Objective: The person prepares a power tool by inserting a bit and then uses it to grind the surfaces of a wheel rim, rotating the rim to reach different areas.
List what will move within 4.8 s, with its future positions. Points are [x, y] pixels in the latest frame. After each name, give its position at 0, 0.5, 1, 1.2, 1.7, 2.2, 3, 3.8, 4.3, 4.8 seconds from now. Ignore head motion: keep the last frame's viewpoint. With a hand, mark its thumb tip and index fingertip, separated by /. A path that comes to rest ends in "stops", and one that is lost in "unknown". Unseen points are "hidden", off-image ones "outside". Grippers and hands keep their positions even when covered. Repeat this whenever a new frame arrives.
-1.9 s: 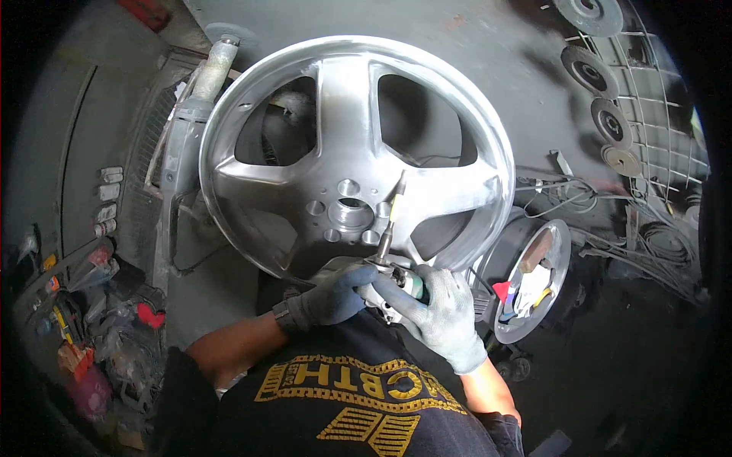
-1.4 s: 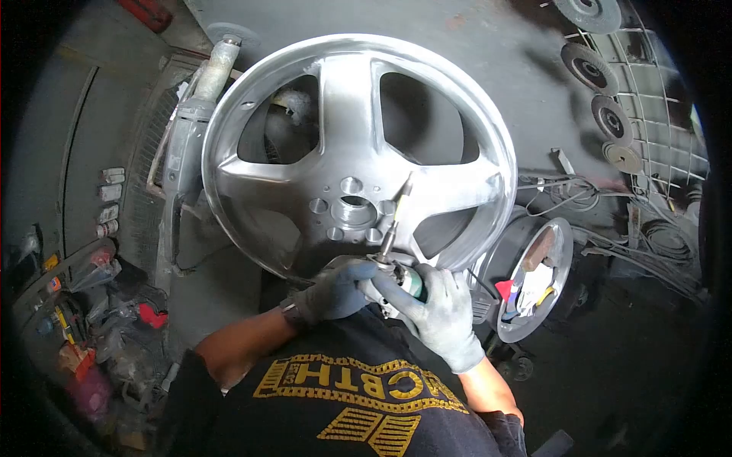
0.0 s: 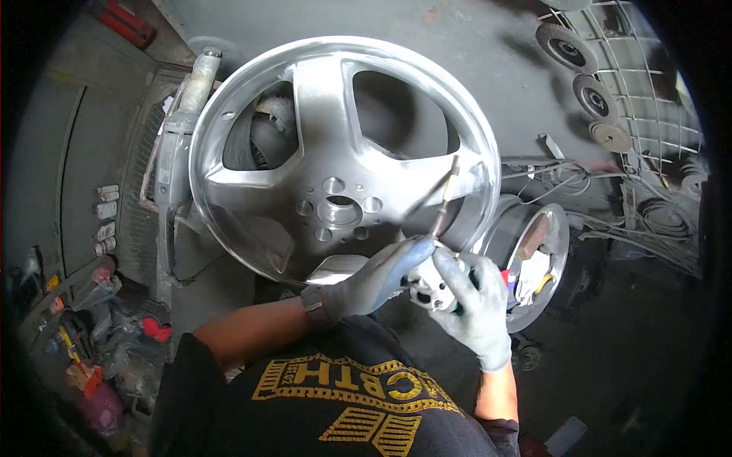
green and silver angle grinder with bit: [432, 281] [391, 284] [448, 278] [423, 278] [415, 279] [411, 291] [419, 289] [394, 290] [452, 280] [394, 293]
left hand: [410, 243]/[436, 250] [389, 292]/[391, 269] [429, 249]/[451, 250] [413, 255]/[431, 256] [398, 256]/[422, 257] [389, 294]/[399, 257] [397, 288]/[407, 244] [379, 287]/[383, 253] [430, 281]/[447, 236] [384, 297]/[383, 262]
right hand: [435, 304]/[435, 255] [400, 308]/[388, 270] [442, 297]/[445, 261] [428, 293]/[418, 268] [420, 296]/[407, 268] [412, 315]/[412, 266] [411, 312]/[424, 251] [398, 315]/[400, 252] [438, 306]/[466, 243] [402, 318]/[398, 266]

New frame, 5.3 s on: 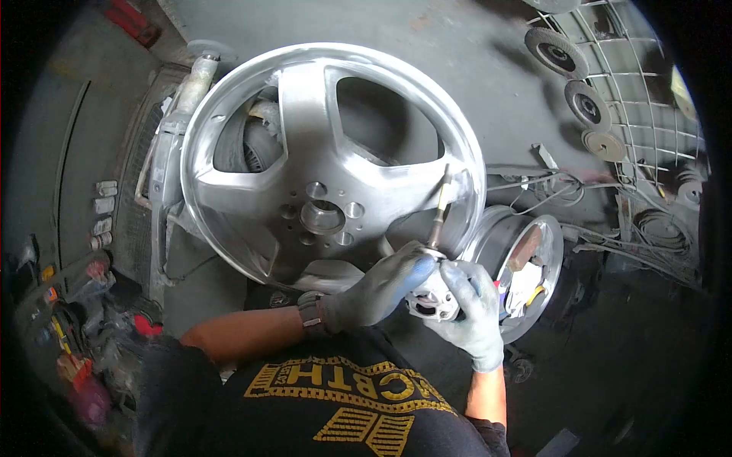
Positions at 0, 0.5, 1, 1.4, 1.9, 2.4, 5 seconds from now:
green and silver angle grinder with bit: [431, 290] [373, 291] [344, 292] [314, 273] [286, 261] [289, 259] [244, 219]
left hand: [414, 284]/[432, 257] [369, 300]/[380, 277] [344, 283]/[357, 279] [281, 234]/[322, 248] [240, 214]/[290, 225] [249, 220]/[292, 224] [238, 218]/[227, 168]
right hand: [424, 309]/[437, 266] [381, 315]/[373, 281] [350, 314]/[348, 270] [318, 297]/[319, 253] [300, 284]/[289, 252] [312, 276]/[290, 245] [254, 242]/[251, 206]

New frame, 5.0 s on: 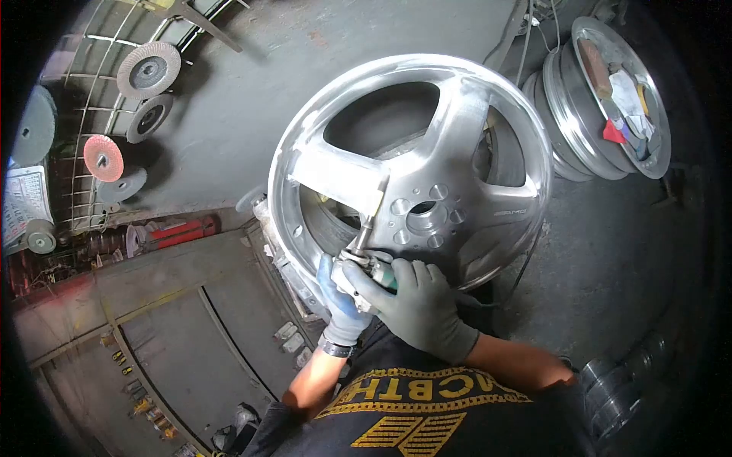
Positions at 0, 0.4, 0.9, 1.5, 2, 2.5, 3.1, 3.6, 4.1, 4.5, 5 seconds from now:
green and silver angle grinder with bit: [366, 275] [303, 262] [323, 277] [360, 286] [315, 266] [369, 288] [307, 272] [288, 243] [278, 232] [275, 229] [268, 237]
left hand: [370, 275]/[326, 256] [313, 259]/[267, 239] [301, 269]/[285, 245] [311, 264]/[341, 253] [269, 261]/[294, 235] [313, 262]/[357, 252] [241, 245]/[277, 227] [221, 225]/[259, 196] [212, 217]/[247, 189] [237, 221]/[230, 190] [212, 216]/[244, 181]
right hand: [382, 285]/[355, 265] [321, 272]/[287, 247] [338, 294]/[308, 255] [373, 306]/[346, 262] [336, 282]/[301, 248] [383, 308]/[362, 265] [326, 295]/[292, 234] [306, 279]/[297, 207] [291, 267]/[274, 167] [286, 266]/[272, 160] [288, 278]/[272, 168]

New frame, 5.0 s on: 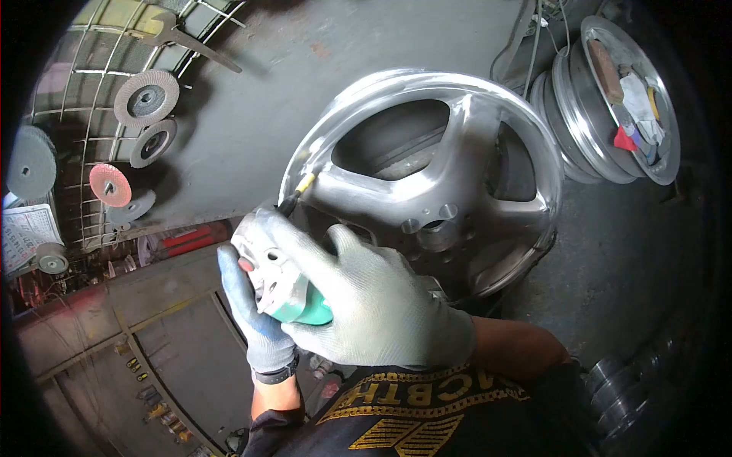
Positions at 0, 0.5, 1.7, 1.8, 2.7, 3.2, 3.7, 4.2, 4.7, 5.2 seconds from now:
green and silver angle grinder with bit: [281, 274] [280, 274] [520, 310] [548, 316] [605, 374] [495, 386] [391, 366] [374, 352] [375, 345] [370, 341]
left hand: [225, 252]/[254, 215] [224, 250]/[258, 216] [323, 266]/[308, 247] [283, 239]/[251, 221] [353, 278]/[350, 280] [421, 343]/[428, 340] [356, 348]/[387, 340] [359, 322]/[378, 325] [360, 324]/[377, 319] [357, 322]/[371, 313]
right hand: [303, 314]/[281, 212] [304, 310]/[282, 214] [479, 336]/[534, 269] [500, 341]/[560, 280] [595, 382]/[616, 342] [478, 403]/[492, 373] [380, 383]/[385, 358] [355, 362]/[367, 338] [357, 355]/[370, 330] [353, 351]/[369, 325]

